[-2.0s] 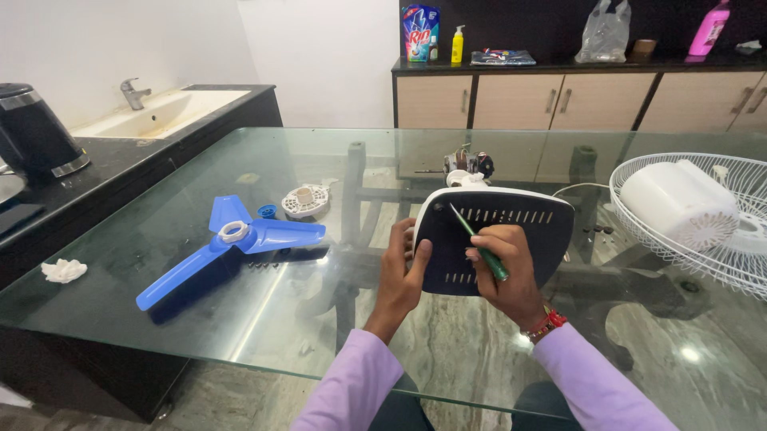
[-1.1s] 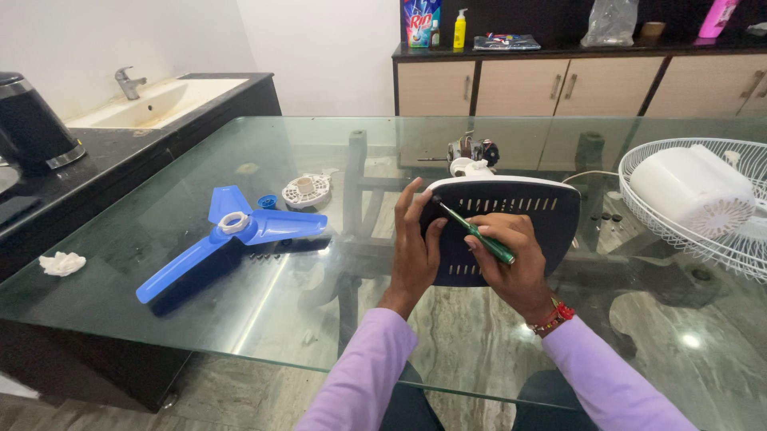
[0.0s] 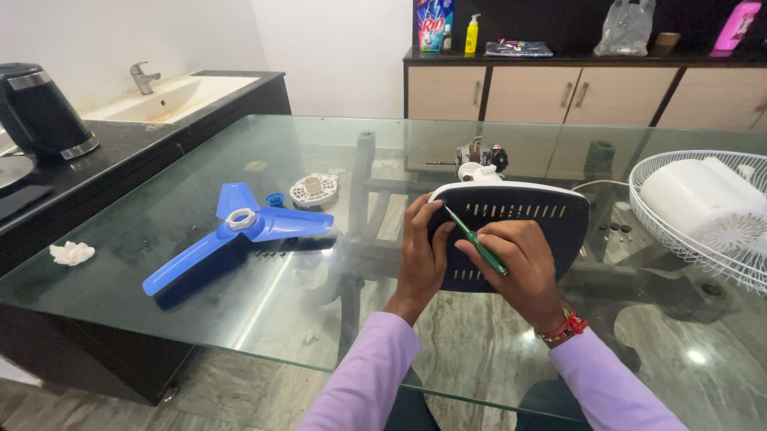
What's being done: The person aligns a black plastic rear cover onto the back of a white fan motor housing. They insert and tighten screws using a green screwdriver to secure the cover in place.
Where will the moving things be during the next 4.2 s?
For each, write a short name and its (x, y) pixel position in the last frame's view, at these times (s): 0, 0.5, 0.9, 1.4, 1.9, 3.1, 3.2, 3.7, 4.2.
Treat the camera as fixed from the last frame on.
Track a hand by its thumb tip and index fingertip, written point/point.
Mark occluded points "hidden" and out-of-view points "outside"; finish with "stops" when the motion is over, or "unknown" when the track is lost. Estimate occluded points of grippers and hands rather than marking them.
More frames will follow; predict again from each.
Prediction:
right hand: (461, 251)/(481, 239) (456, 256)/(469, 237) (464, 255)/(471, 240) (445, 263)/(461, 233) (445, 241)/(474, 225) (452, 261)/(475, 235) (452, 260)/(477, 236) (458, 258)/(478, 234) (456, 256)/(471, 233)

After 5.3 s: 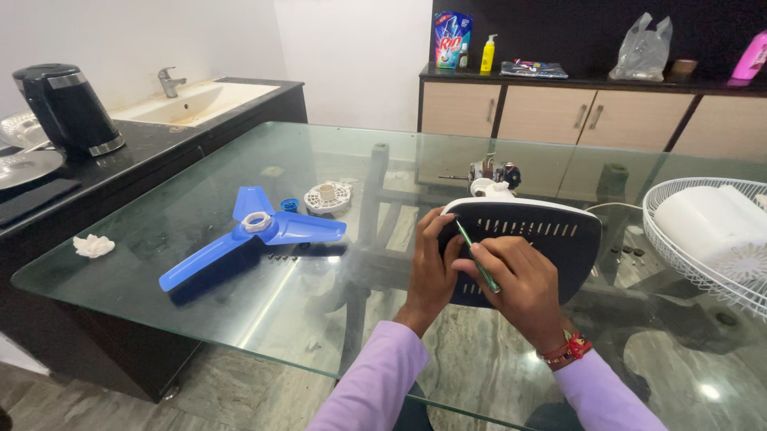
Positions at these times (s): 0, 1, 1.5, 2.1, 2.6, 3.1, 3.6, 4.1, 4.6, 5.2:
green screwdriver: (478, 256) (515, 236) (495, 251) (487, 251) (485, 251) (482, 252) (486, 247) (490, 253) (486, 254) (482, 252)
right hand: (457, 270)/(473, 249) (503, 229)/(501, 222) (479, 249)/(487, 235) (470, 252)/(481, 237) (467, 254)/(481, 238) (463, 255)/(478, 242) (464, 252)/(486, 244) (476, 252)/(487, 244) (469, 254)/(480, 243) (457, 257)/(483, 246)

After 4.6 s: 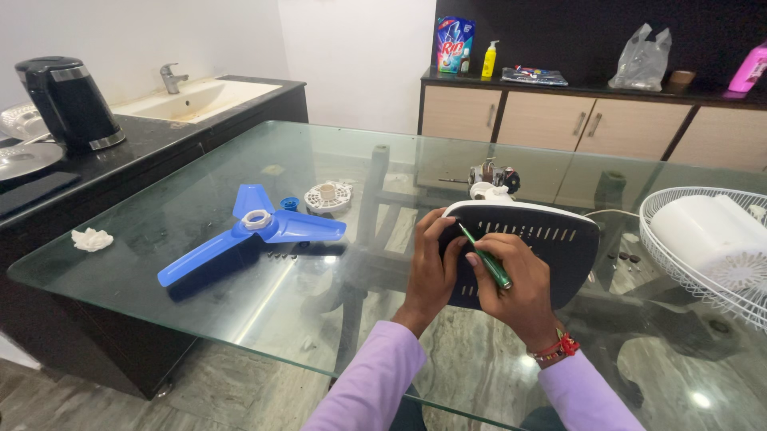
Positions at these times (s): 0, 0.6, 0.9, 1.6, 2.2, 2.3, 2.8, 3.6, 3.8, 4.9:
right hand: (469, 256)/(479, 244) (456, 259)/(483, 248) (467, 251)/(489, 244) (468, 256)/(479, 247) (476, 258)/(475, 247) (476, 258)/(473, 246) (463, 259)/(481, 244) (473, 256)/(486, 242) (471, 258)/(482, 242) (478, 248)/(492, 235)

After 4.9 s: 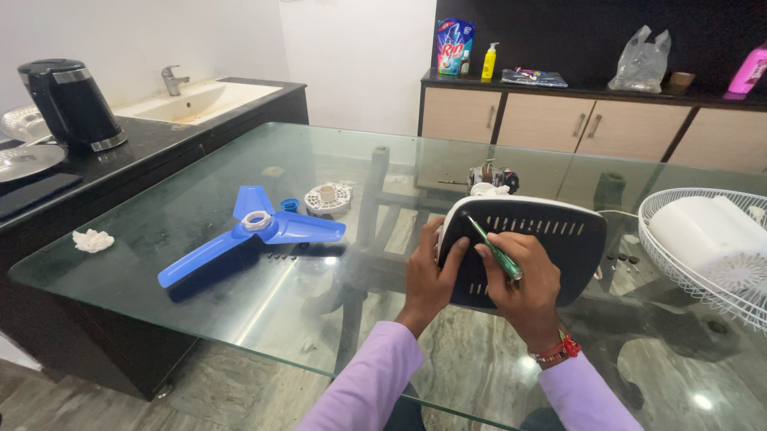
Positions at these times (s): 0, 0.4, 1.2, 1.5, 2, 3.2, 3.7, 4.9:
white fan body with black vented cover: (523, 253) (511, 236) (517, 242) (527, 251) (525, 250) (529, 256) stops
left hand: (461, 238)/(444, 216) (447, 228)/(427, 203) (455, 231)/(434, 195) (463, 241)/(449, 202) (461, 239)/(445, 201) (468, 244)/(456, 206) stops

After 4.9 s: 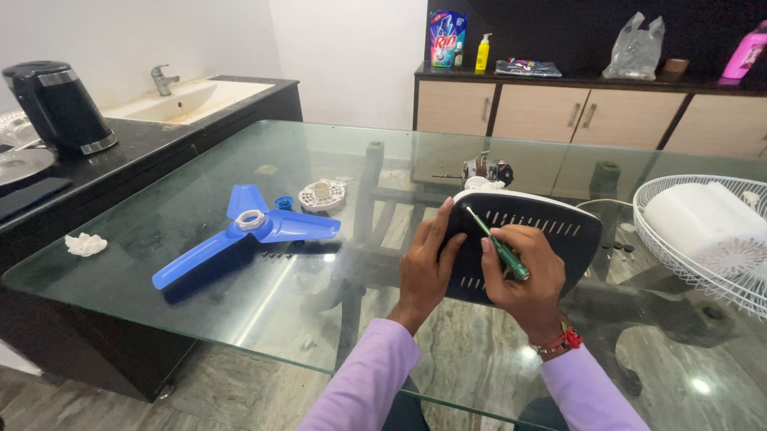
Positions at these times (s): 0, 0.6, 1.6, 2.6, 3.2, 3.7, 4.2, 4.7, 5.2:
right hand: (485, 240)/(497, 231) (483, 240)/(494, 228) (491, 243)/(499, 231) (480, 242)/(493, 235) (470, 245)/(488, 241) (481, 241)/(496, 239) stops

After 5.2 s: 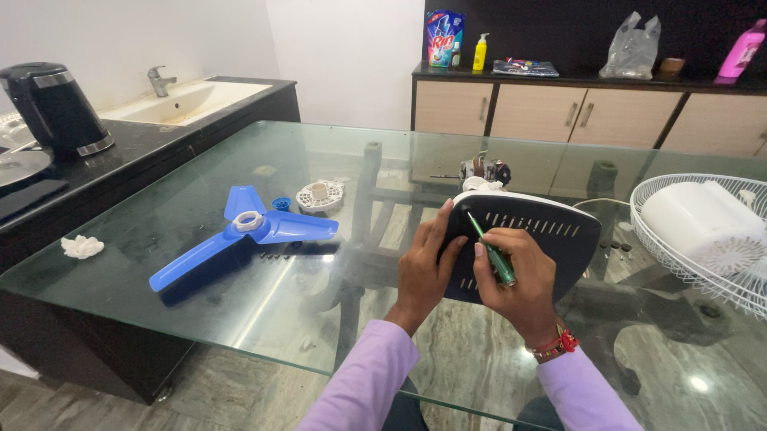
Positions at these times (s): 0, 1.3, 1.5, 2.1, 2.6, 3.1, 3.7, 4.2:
green screwdriver: (491, 249) (495, 247) (495, 248) (624, 231) (650, 250) (623, 275) (618, 297) (618, 297)
left hand: (462, 238)/(448, 200) (460, 238)/(447, 200) (460, 238)/(447, 200) (461, 236)/(445, 200) (451, 236)/(438, 206) (450, 236)/(435, 209) (449, 234)/(430, 207) (464, 237)/(441, 206)
right hand: (478, 245)/(489, 238) (479, 241)/(493, 235) (483, 243)/(496, 237) (611, 226)/(628, 224) (637, 245)/(646, 238) (605, 285)/(619, 273) (669, 223)/(677, 229) (641, 246)/(646, 245)

